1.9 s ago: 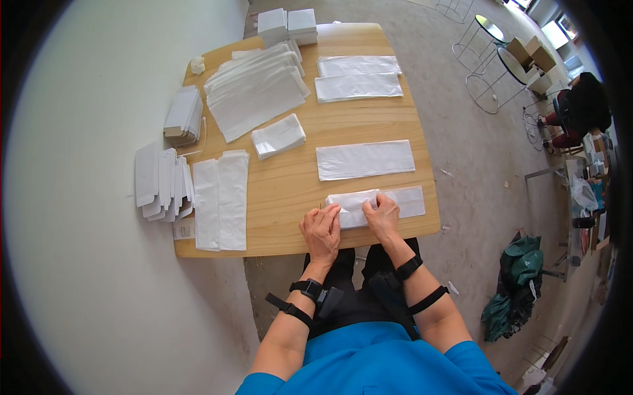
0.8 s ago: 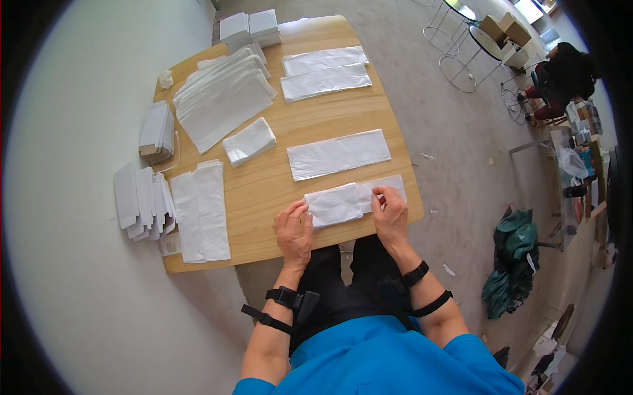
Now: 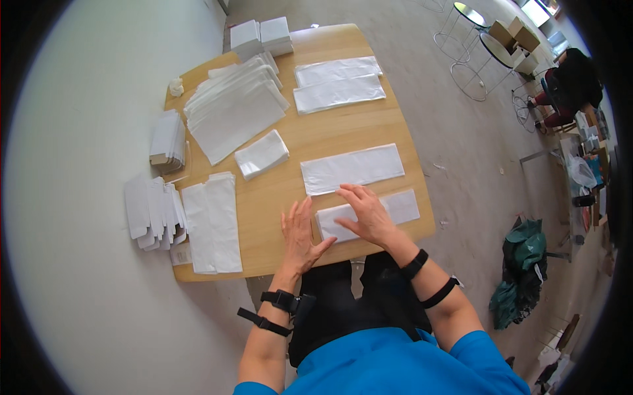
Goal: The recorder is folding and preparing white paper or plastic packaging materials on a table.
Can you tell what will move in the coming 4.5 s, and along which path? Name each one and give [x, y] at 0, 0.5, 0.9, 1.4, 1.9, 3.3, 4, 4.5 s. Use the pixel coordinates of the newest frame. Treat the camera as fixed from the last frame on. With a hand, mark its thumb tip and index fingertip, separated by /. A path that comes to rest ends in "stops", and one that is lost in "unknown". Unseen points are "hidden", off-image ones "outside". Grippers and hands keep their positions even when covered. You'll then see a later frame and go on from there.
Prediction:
long translucent white plastic strip: [352, 168] [351, 168] [356, 163] [317, 240] [320, 228] stops
left hand: [332, 236]/[311, 200] [301, 197]/[297, 192] [317, 163]/[315, 164] [261, 246]/[264, 242] [269, 234]/[269, 237] [360, 230]/[358, 221] [355, 224]/[351, 223] [351, 227]/[346, 227]
right hand: [343, 217]/[340, 190] [328, 177]/[331, 176] [338, 178]/[330, 192] [372, 226]/[366, 223] [368, 214]/[374, 212] [370, 226]/[376, 223] [371, 228]/[374, 223] [364, 219]/[373, 205]

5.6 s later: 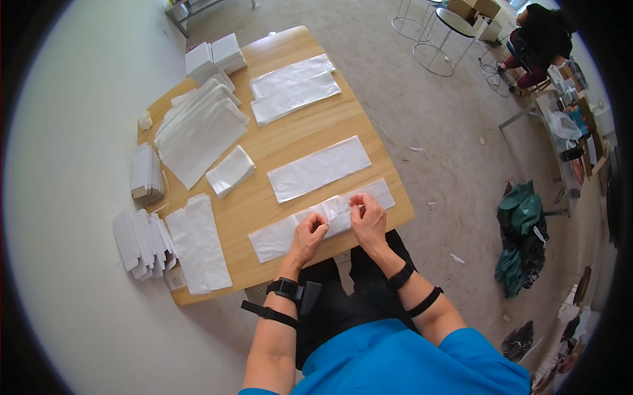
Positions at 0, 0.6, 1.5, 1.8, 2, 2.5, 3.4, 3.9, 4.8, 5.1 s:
long translucent white plastic strip: [298, 228] [280, 237] [275, 237] stops
folded white plastic strip: [372, 195] [372, 195] [360, 203] [358, 204] [350, 207] [319, 221] [326, 218] [337, 221] [315, 227] [315, 227]
left hand: [327, 225]/[324, 226] [217, 263]/[219, 258] [348, 244]/[340, 205] [351, 241]/[341, 204] [335, 224]/[321, 205] [303, 218]/[284, 210] [315, 219]/[312, 210] [343, 206]/[340, 204] [249, 280]/[252, 283] [246, 279]/[249, 280]
right hand: [356, 206]/[355, 198] [347, 208]/[343, 198] [383, 197]/[390, 192] [383, 194]/[388, 192] [369, 200]/[374, 190] [340, 224]/[344, 221] [356, 211]/[359, 212] [355, 224]/[358, 224] [311, 271]/[311, 268] [302, 282]/[295, 276]

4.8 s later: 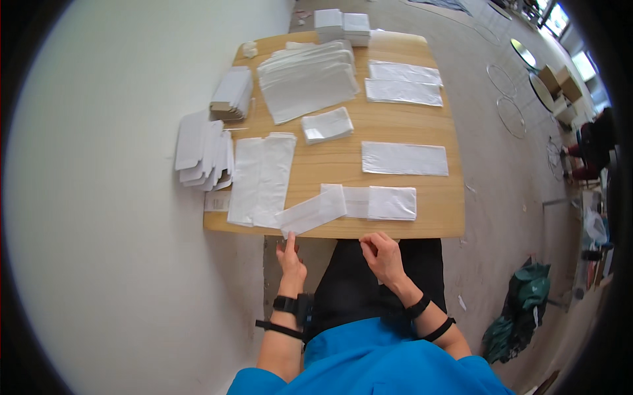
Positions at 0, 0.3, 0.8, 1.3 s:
long translucent white plastic strip: [338, 201] [336, 201] [349, 202] [405, 204]
left hand: [289, 234]/[288, 239] [286, 232]/[287, 235] [327, 234]/[313, 216] [367, 228]/[362, 196]
right hand: [364, 244]/[365, 241] [352, 251]/[349, 242] [356, 212]/[360, 203] [435, 199]/[436, 195]

